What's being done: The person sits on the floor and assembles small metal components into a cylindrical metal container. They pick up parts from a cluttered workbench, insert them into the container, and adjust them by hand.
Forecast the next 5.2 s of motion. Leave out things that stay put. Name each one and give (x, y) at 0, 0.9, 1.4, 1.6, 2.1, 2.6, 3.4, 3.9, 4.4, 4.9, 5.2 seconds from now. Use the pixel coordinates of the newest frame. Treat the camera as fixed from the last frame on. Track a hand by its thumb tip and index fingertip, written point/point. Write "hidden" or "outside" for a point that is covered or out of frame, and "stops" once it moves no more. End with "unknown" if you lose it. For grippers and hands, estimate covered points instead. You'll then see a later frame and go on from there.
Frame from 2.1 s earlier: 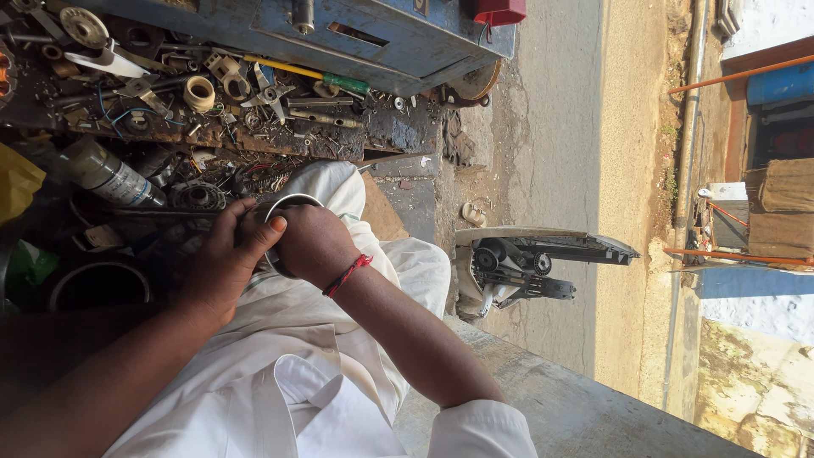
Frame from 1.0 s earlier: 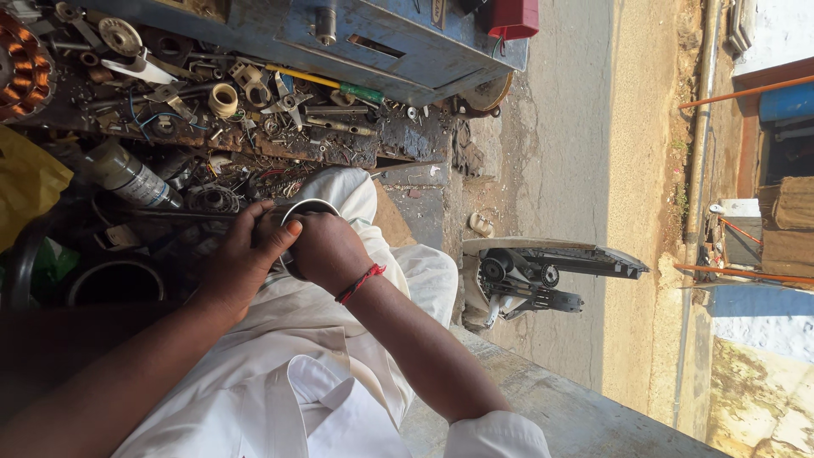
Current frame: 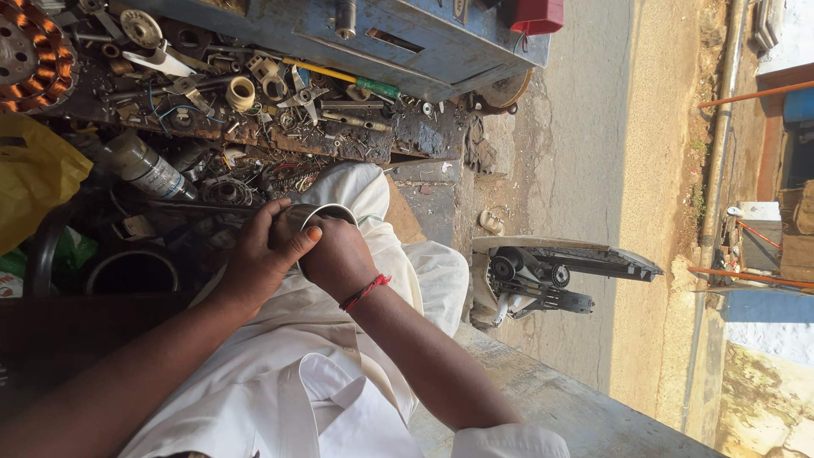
left hand: (315, 233)/(291, 200) (308, 236)/(294, 203) (297, 228)/(290, 203) (302, 230)/(294, 202) (309, 236)/(297, 202) (302, 220)/(293, 199) (308, 229)/(295, 203) stops
right hand: (305, 247)/(300, 237) (299, 250)/(305, 239) (333, 266)/(310, 252) (320, 269)/(310, 257) (316, 271)/(305, 253) (336, 243)/(329, 237) (306, 249)/(307, 240) (305, 242)/(304, 233) stops

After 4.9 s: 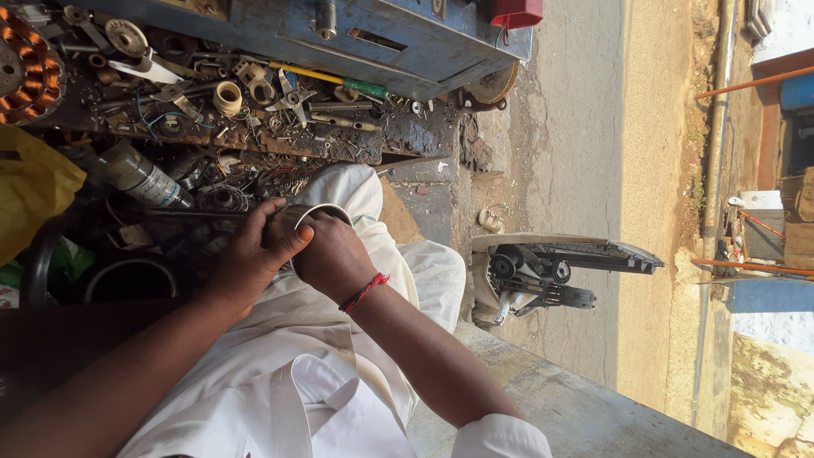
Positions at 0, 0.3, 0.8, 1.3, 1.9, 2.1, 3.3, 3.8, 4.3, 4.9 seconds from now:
stainless steel mixer jar: (305, 229) (306, 231) (305, 233) (300, 237) (283, 245) (275, 246) (254, 246) (255, 247) (253, 247) (273, 249)
left hand: (303, 235)/(284, 203) (300, 233)/(284, 202) (292, 231)/(284, 204) (273, 229)/(266, 197) (231, 241)/(231, 193) (193, 209)/(214, 200) (193, 237)/(220, 224) (220, 249)/(208, 207) (229, 249)/(216, 207) (271, 264)/(249, 223)
right hand: (295, 246)/(288, 236) (295, 247)/(288, 236) (304, 243)/(301, 233) (351, 232)/(341, 223) (320, 227)/(315, 214) (307, 224)/(303, 216) (284, 223)/(278, 211) (283, 224)/(278, 211) (301, 237)/(302, 224) (270, 273)/(273, 266)

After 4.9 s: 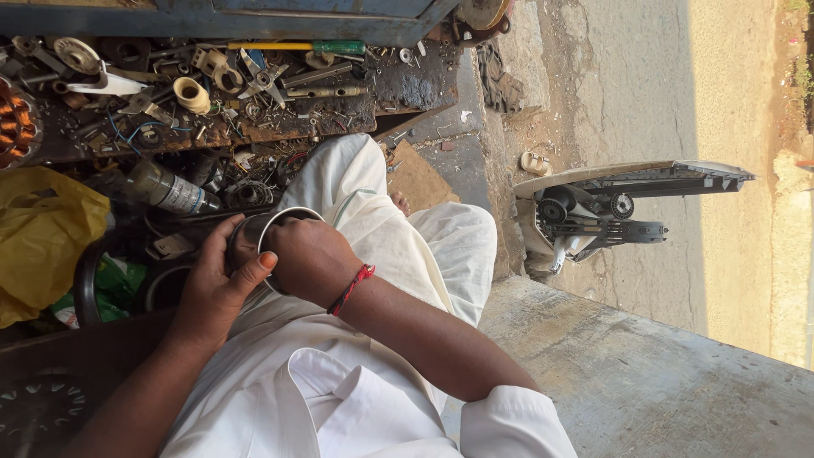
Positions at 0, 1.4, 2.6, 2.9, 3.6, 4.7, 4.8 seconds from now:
stainless steel mixer jar: (271, 242) (272, 242) (276, 243) (276, 243) (274, 242) (215, 209) (210, 208)
left hand: (266, 259)/(246, 218) (278, 264)/(246, 218) (277, 264)/(245, 220) (275, 264)/(247, 222) (268, 261)/(248, 220) (162, 221)/(188, 189) (156, 219)/(184, 184)
right hand: (275, 266)/(278, 257) (275, 267)/(269, 256) (271, 261)/(269, 250) (280, 262)/(283, 255) (274, 262)/(273, 253) (310, 93)/(309, 79) (302, 75)/(303, 58)

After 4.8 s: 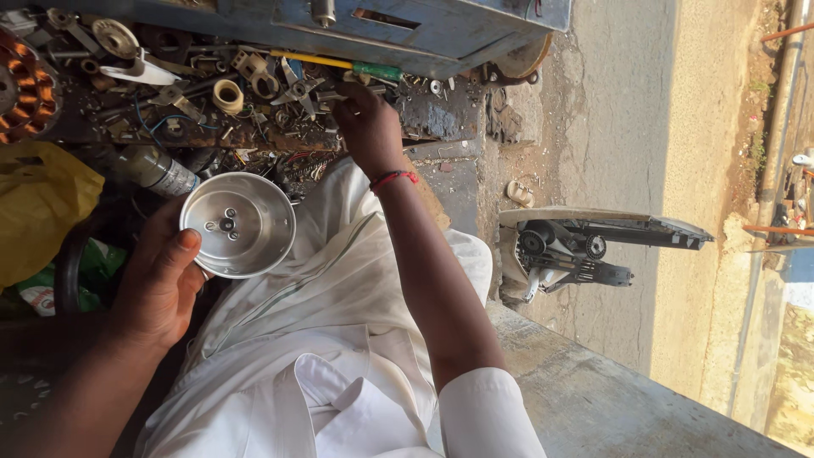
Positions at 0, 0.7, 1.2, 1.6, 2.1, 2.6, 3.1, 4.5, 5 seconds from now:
stainless steel mixer jar: (237, 225) (242, 228) (306, 243) (316, 254) (314, 255) (317, 257) (317, 259) (318, 267) (316, 260)
metal mixer blade: (299, 92) (308, 92) (328, 243) (318, 258) (312, 252) (315, 256) (315, 255) (321, 269) (326, 270)
left hand: (188, 236)/(211, 196) (196, 240)/(207, 198) (275, 252)/(268, 212) (297, 267)/(285, 222) (300, 267)/(290, 224) (303, 271)/(290, 222) (290, 270)/(284, 223) (295, 282)/(290, 227) (288, 271)/(286, 228)
right hand: (336, 101)/(339, 85) (331, 85)/(326, 83) (351, 228)/(344, 229) (328, 251)/(322, 245) (322, 249)/(315, 243) (324, 249)/(319, 242) (359, 264)/(343, 253) (335, 274)/(328, 255) (338, 276)/(342, 270)

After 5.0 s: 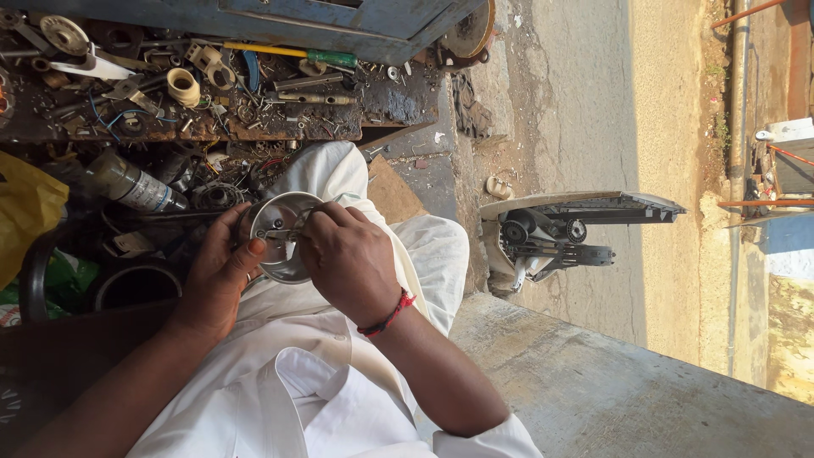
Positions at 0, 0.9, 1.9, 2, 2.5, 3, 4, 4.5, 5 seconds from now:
metal mixer blade: (290, 234) (313, 228) (283, 231) (285, 233) (280, 239) (278, 239) (274, 241) (278, 238) (281, 235)
left hand: (255, 245)/(253, 209) (258, 241)/(257, 209) (264, 247)/(260, 209) (266, 247)/(260, 209) (258, 244)/(262, 210) (255, 239)/(260, 209) (254, 235)/(260, 210) (253, 232)/(257, 210) (247, 229)/(256, 209)
right hand: (303, 241)/(307, 234) (325, 246)/(337, 235) (295, 267)/(282, 239) (302, 253)/(287, 226) (289, 246)/(274, 226) (285, 239)/(274, 222) (270, 225)/(269, 220) (272, 219)/(280, 218) (304, 227)/(290, 207)

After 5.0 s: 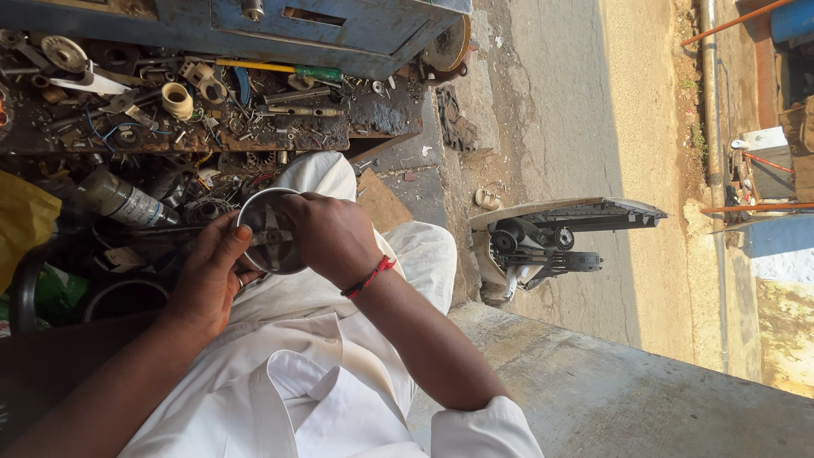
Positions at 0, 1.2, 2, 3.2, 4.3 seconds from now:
metal mixer blade: (271, 237) (268, 245) (258, 234) (260, 230) (255, 226)
left hand: (238, 231)/(246, 214) (235, 238)/(247, 214) (223, 240)/(239, 207) (230, 236)/(233, 207) (223, 225)/(232, 207)
right hand: (293, 228)/(279, 210) (274, 242)/(261, 222) (290, 247)/(287, 237) (291, 241)/(278, 225) (285, 224)/(278, 195)

